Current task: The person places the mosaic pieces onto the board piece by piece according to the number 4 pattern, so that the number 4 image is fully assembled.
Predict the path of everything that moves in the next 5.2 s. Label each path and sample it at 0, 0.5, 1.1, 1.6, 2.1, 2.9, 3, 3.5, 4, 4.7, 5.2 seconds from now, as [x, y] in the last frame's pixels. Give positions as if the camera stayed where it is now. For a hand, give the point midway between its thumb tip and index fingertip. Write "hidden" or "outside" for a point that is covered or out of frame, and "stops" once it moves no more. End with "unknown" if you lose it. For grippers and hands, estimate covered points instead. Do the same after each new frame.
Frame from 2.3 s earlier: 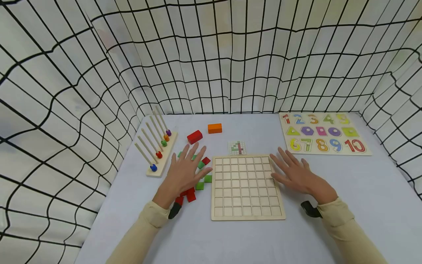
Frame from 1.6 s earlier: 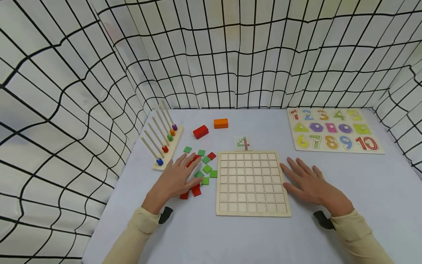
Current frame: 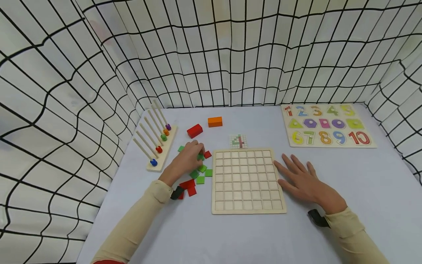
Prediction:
green square mosaic tile: [200, 157] [219, 151] [240, 151] [251, 152] stops
left hand: [196, 158] [213, 152] [233, 151] [243, 153] [244, 155] [244, 157] [243, 157] [230, 157] [213, 155] [192, 152] [192, 153]

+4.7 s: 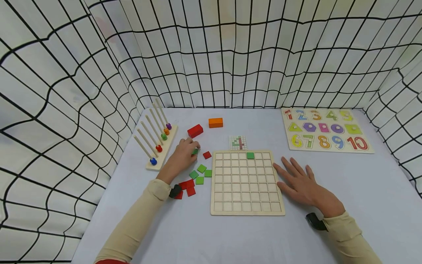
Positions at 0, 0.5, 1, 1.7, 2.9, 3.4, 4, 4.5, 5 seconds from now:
green square mosaic tile: [195, 152] [196, 153] [206, 151] [223, 154] [243, 162] stops
left hand: [192, 152] [192, 153] [201, 152] [218, 155] [236, 164] [236, 164] [226, 162] [212, 165] [204, 175]

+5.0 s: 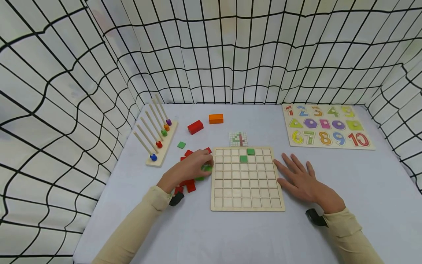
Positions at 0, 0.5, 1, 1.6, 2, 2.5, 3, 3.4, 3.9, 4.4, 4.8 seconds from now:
bright green square mosaic tile: [208, 169] [208, 169] [209, 166] [223, 162] [232, 163] [236, 165] stops
left hand: [204, 171] [202, 171] [204, 168] [217, 164] [225, 165] [229, 167] [230, 169] [223, 167] [207, 170] [199, 178] [194, 179]

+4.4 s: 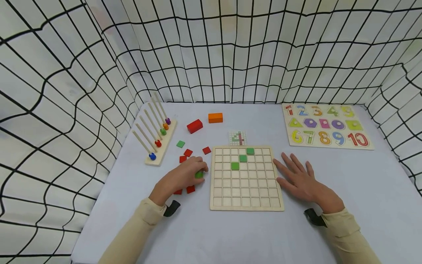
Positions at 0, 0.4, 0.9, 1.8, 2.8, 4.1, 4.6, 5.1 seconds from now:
bright green square mosaic tile: [199, 175] [198, 176] [203, 173] [219, 172] [227, 174] stops
left hand: [199, 177] [194, 178] [199, 174] [213, 174] [221, 176] [203, 165] [186, 155] [177, 146]

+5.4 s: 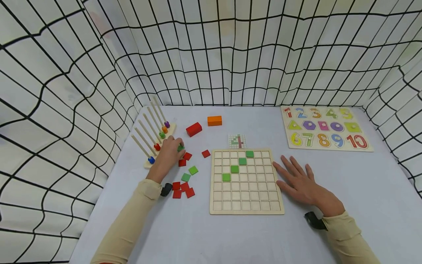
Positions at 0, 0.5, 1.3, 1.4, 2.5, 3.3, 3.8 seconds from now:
green square mosaic tile: [180, 148] [184, 152] [215, 177] [218, 178] [227, 185] stops
left hand: [177, 149] [180, 152] [210, 178] [212, 180] [221, 185] [211, 183] [195, 179]

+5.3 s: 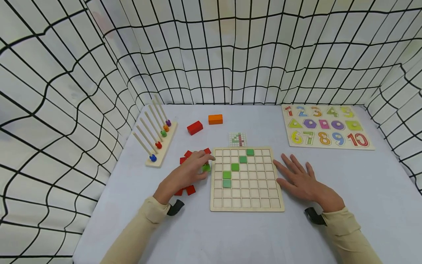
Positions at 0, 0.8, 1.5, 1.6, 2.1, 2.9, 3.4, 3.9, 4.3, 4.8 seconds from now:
bright green square mosaic tile: [206, 168] [229, 176] [235, 182] stops
green square mosaic tile: [187, 175] [187, 175] [187, 175] [187, 175] [187, 175] [187, 175] [187, 175] [187, 175] [189, 175] [195, 171]
left hand: [204, 167] [226, 174] [233, 182] [233, 183] [231, 182] [212, 179] [198, 177] [185, 176] [186, 176] [191, 171]

